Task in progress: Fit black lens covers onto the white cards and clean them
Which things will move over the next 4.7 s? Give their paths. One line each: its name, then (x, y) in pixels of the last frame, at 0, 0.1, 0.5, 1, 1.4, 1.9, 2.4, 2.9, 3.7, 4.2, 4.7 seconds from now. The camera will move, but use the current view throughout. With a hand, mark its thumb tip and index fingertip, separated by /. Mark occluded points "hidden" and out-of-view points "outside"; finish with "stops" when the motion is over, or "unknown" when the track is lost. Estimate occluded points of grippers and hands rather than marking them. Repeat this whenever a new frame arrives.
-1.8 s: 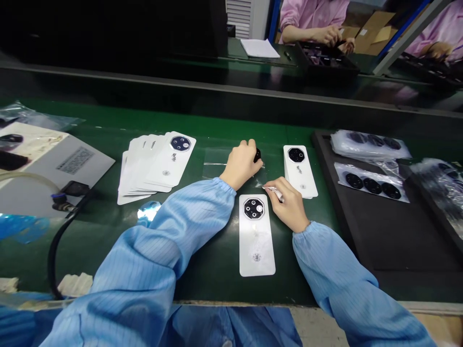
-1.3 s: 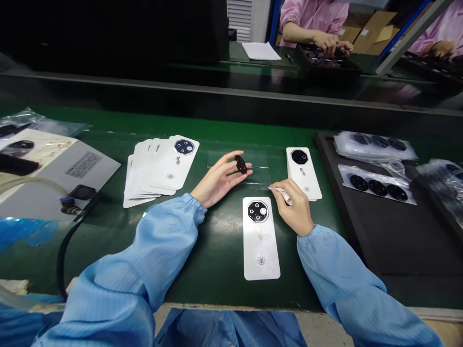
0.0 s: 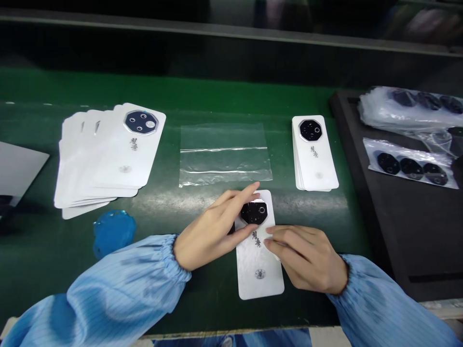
left hand: (254, 225)/(258, 181) (254, 225)/(258, 181) (253, 224)/(262, 184) (253, 223)/(257, 182) (252, 222)/(257, 183) (253, 221)/(260, 183) (256, 219)/(269, 189) (258, 225)/(269, 192) (258, 226)/(267, 192) (258, 223)/(265, 191) (258, 223)/(264, 189)
right hand: (280, 250)/(266, 245) (281, 250)/(267, 246) (281, 250)/(266, 245) (279, 250)/(266, 246) (280, 246)/(266, 242) (281, 246)/(265, 242) (281, 246)/(265, 243) (291, 217)/(281, 212) (291, 221)/(278, 216) stops

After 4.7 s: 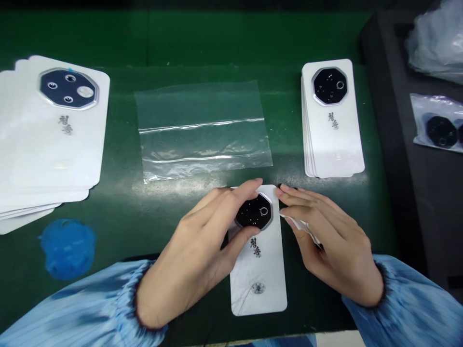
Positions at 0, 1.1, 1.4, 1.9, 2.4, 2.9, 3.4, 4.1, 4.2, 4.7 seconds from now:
white phone-back card: (258, 250) (259, 251) (256, 252) (252, 252) (251, 255) (237, 270) (235, 270) (234, 270) (234, 270) (241, 268)
black lens cover: (255, 212) (255, 212) (255, 211) (250, 211) (245, 219) (237, 219) (229, 226) (226, 230) (225, 230) (234, 224)
small white cleaning cloth: (305, 228) (303, 230) (305, 230) (310, 230) (315, 230) (319, 281) (319, 284) (320, 285) (320, 286) (325, 258)
left hand: (255, 225)/(261, 183) (254, 228)/(258, 180) (253, 232)/(258, 183) (253, 239)/(247, 182) (251, 241)/(243, 182) (254, 240)/(223, 179) (228, 222)/(216, 182) (212, 217)/(211, 183) (210, 217)/(211, 183) (212, 220)/(215, 182)
right hand: (294, 219)/(278, 215) (294, 224)/(276, 218) (271, 256)/(254, 249) (257, 258)/(244, 251) (298, 233)/(292, 234) (291, 277)/(288, 300) (296, 286)/(296, 321) (295, 286)/(293, 321) (297, 286)/(295, 323) (308, 251)/(303, 268)

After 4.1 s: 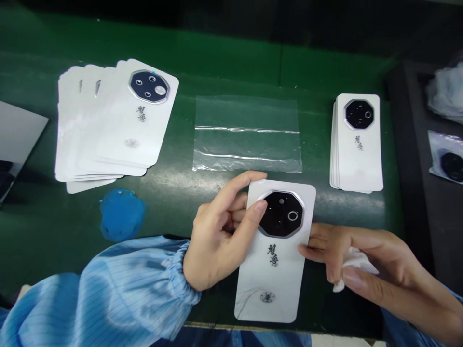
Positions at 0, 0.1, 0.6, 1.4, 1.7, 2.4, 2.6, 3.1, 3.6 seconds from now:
white phone-back card: (274, 252) (274, 252) (282, 249) (384, 153) (382, 154) (376, 152) (383, 154) (379, 156) (379, 156)
black lens cover: (280, 214) (280, 214) (285, 211) (383, 122) (377, 122) (369, 121) (376, 122) stops
small white cleaning cloth: (356, 265) (357, 265) (359, 246) (364, 196) (361, 192) (352, 187) (350, 187) (374, 194) outside
empty clear plastic sheet: (247, 134) (247, 134) (247, 134) (247, 134) (247, 134) (247, 134) (247, 134) (259, 138) (302, 322)
left hand: (262, 204)/(265, 177) (261, 204)/(266, 177) (261, 207)/(267, 177) (357, 115)/(356, 98) (366, 114)/(359, 99) (356, 119)/(357, 104) (360, 116)/(360, 99) (280, 153)/(261, 110) (248, 263)/(288, 242)
right hand: (332, 267)/(335, 289) (333, 267)/(336, 290) (344, 241)/(340, 253) (353, 185)/(343, 191) (347, 177)/(337, 180) (338, 174)/(332, 172) (336, 175)/(330, 171) (365, 179)/(350, 178) outside

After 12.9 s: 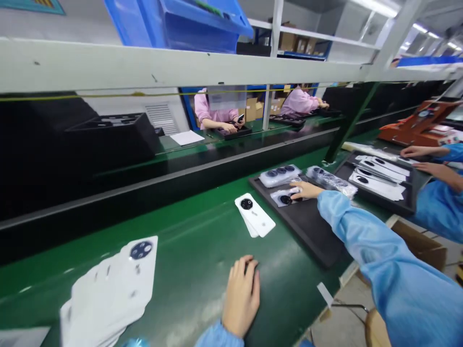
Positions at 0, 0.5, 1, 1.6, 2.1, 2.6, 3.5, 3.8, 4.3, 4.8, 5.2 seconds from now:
small white cleaning cloth: (328, 205) (312, 191) (320, 208) (298, 224) (281, 235) (286, 237) stops
plastic sheet of black lens covers: (289, 197) (304, 201) (303, 217) (293, 209) (245, 278) (243, 272) (245, 265) (240, 266) (221, 278) (213, 283) (196, 268)
plastic sheet of black lens covers: hidden hidden (299, 198) (306, 204) stops
left hand: (255, 273)/(261, 264) (256, 274)/(261, 266) (294, 210)/(289, 209) (288, 198)/(285, 197) (246, 262)/(234, 249) (230, 298)/(233, 282) (232, 307)/(229, 292) (227, 306)/(225, 286) (223, 314)/(225, 315) (197, 326)/(199, 323) (196, 333)/(202, 305)
right hand: (289, 190)/(289, 187) (302, 193)/(303, 192) (311, 209)/(314, 213) (312, 196)/(312, 194) (276, 243)/(275, 234) (249, 256)/(250, 254) (253, 255)/(256, 249) (250, 258)/(250, 251) (226, 316)/(228, 282) (228, 309)/(231, 284) (244, 290)/(237, 274)

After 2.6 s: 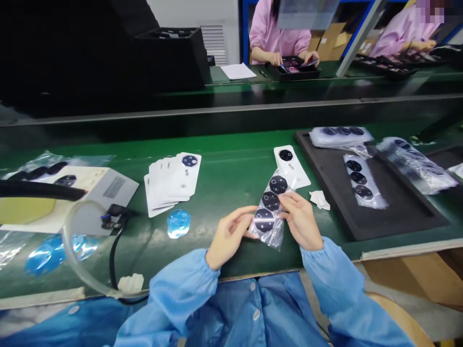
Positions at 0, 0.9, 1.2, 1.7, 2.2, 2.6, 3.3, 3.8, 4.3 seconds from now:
plastic sheet of black lens covers: (271, 204) (274, 200) (269, 200) (249, 202) (241, 204) (232, 185) (239, 222) stops
left hand: (256, 216)/(259, 208) (255, 223)/(253, 215) (250, 221)/(251, 210) (245, 226)/(246, 226) (224, 223)/(225, 223) (225, 225)/(231, 211) (230, 248)/(241, 239) (270, 239)/(275, 231) (274, 243)/(278, 242)
right hand: (279, 196)/(279, 196) (284, 196)/(287, 193) (280, 197)/(280, 193) (247, 227)/(253, 208) (250, 224)/(253, 212) (268, 217)/(262, 207) (275, 218)/(270, 212) (281, 226)/(275, 221) (271, 222)/(272, 210)

